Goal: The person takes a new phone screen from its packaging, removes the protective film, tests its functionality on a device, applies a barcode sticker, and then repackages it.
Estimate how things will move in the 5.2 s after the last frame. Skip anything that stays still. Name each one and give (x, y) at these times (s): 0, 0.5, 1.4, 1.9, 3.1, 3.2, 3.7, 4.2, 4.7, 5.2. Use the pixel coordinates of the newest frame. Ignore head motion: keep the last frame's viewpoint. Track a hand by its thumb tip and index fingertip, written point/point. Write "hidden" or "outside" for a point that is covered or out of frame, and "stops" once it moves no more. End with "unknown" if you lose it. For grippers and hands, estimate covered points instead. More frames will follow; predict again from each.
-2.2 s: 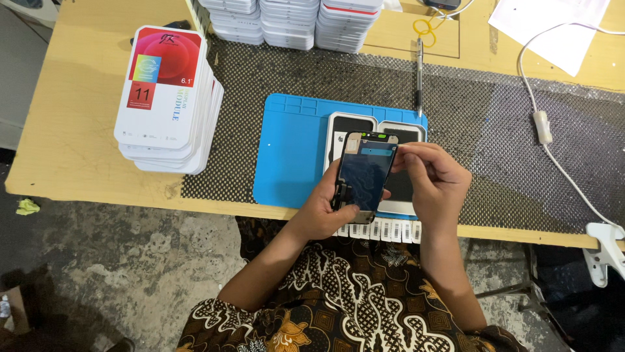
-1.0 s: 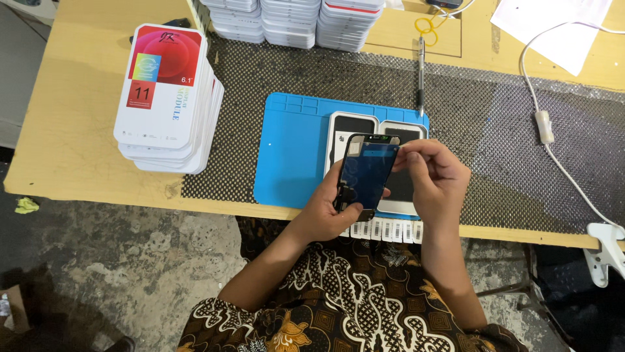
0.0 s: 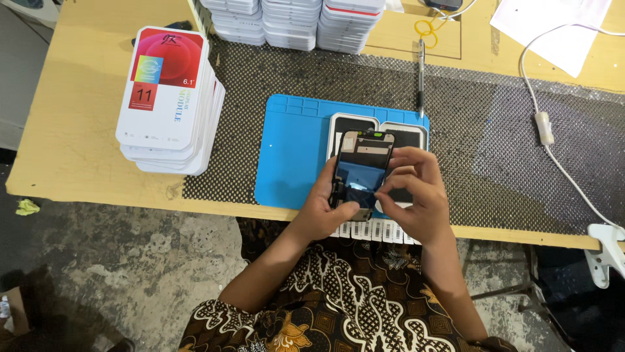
white barcode sticker: hidden hidden (423, 233) (441, 230) (370, 171) stops
left hand: (358, 209)/(355, 163) (357, 192)/(358, 159) (356, 193)/(360, 163) (356, 195)/(363, 167) stops
right hand: (377, 195)/(384, 195) (381, 206)/(384, 202) (435, 251)/(431, 247) (442, 241)/(440, 240) (368, 177)/(389, 174) (367, 176)/(388, 174) (366, 179)/(386, 175) (366, 173)/(388, 173) (367, 173)/(391, 174) (350, 177)/(378, 138)

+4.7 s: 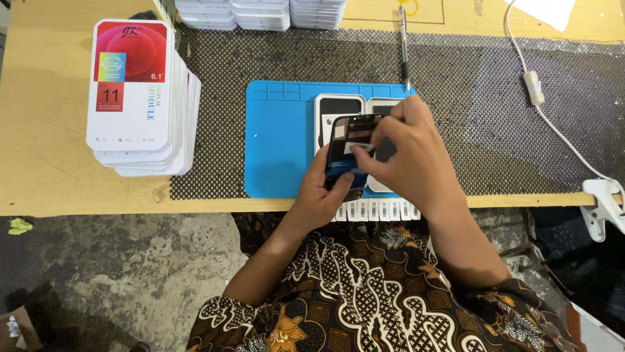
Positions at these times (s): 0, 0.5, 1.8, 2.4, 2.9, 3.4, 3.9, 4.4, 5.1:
white barcode sticker: (357, 148) (361, 149) (355, 148) (355, 146) (363, 148) (362, 148) (364, 147) (356, 139) (346, 129)
left hand: (349, 181)/(350, 152) (347, 182)/(349, 151) (342, 182)/(346, 146) (344, 181)/(346, 144) (350, 184)/(353, 148) (357, 188)/(358, 145) (360, 189)/(361, 146) (354, 186)/(354, 145) (341, 184)/(342, 134)
right hand: (358, 154)/(382, 152) (341, 160)/(365, 116) (385, 197)/(369, 160) (383, 203)/(363, 170) (375, 214)/(354, 165) (362, 217)/(342, 166) (364, 218)/(346, 164) (364, 210)/(354, 158) (367, 194)/(367, 167)

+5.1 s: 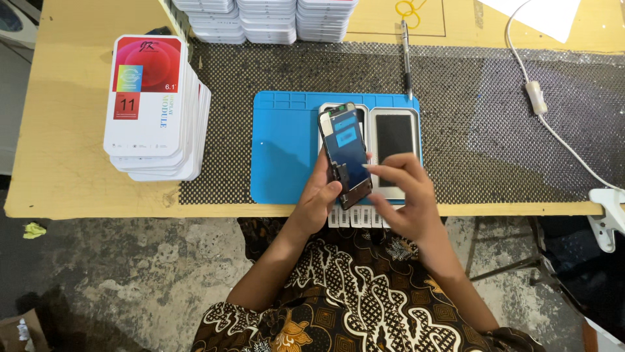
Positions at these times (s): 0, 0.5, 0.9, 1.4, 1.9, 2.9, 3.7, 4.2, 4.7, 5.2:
phone screen with blue backing film: (346, 156) (352, 148) (400, 138) (376, 143) (348, 145) (343, 145) stops
left hand: (342, 190)/(344, 142) (360, 192)/(348, 133) (385, 186)/(386, 140) (350, 163)/(357, 138) (325, 159)/(331, 145) (324, 160)/(333, 150) (336, 168)/(342, 152) (332, 170)/(337, 160) (322, 165)/(323, 158) (320, 163)/(321, 155)
right hand: (368, 200)/(368, 174) (355, 198)/(356, 170) (416, 182)/(414, 155) (395, 187)/(390, 162) (363, 181)/(366, 161) (359, 184)/(368, 159) (363, 184)/(355, 158) (372, 184)/(366, 162) (414, 171)/(419, 149) (417, 164)/(424, 146)

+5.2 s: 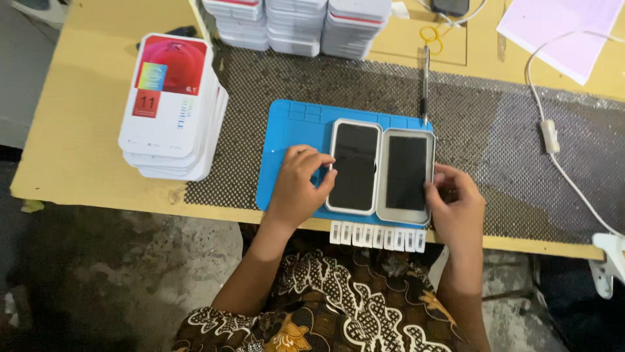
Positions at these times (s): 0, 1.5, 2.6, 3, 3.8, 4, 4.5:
red and white tin with blue tape: (354, 167) (356, 163) (356, 164) (356, 166) (357, 167) (376, 166) (465, 187)
left hand: (333, 178)/(335, 170) (335, 184)/(334, 172) (347, 218)/(353, 147) (346, 221)/(346, 161) (338, 218)/(338, 180) (356, 221)/(360, 185) (418, 249)/(440, 211)
right hand: (429, 189)/(438, 172) (370, 220)/(361, 193) (361, 226)/(364, 154) (362, 226)/(367, 158) (351, 223)/(371, 171) (369, 223)/(393, 171) (459, 244)/(478, 192)

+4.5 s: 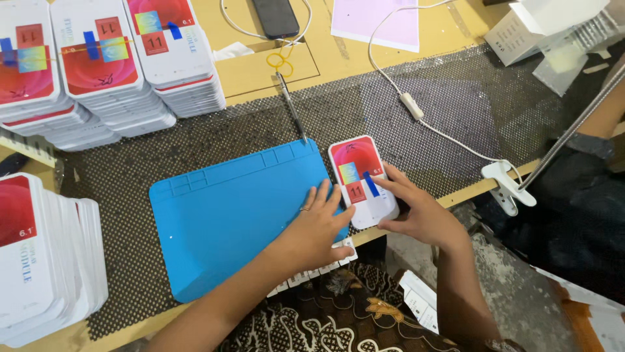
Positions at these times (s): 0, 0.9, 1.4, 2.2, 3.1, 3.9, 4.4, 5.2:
red and white tin with blue tape: (363, 183) (364, 171) (362, 170) (364, 175) stops
red and white display module tin: (15, 249) (15, 249) (15, 249) outside outside (270, 195) (265, 211) (276, 219)
left hand: (351, 258)/(355, 213) (364, 263)/(375, 210) (331, 285)/(343, 245) (69, 301)/outside (71, 313)/(42, 324) (280, 255)/(272, 238) (271, 263)/(264, 240) (290, 270)/(260, 226)
right hand: (381, 236)/(374, 184) (346, 199)/(339, 166) (341, 198)/(332, 174) (309, 221)/(296, 210) (322, 229)/(307, 222) (298, 256)/(293, 194) (293, 253)/(284, 215) (230, 207)/(245, 183)

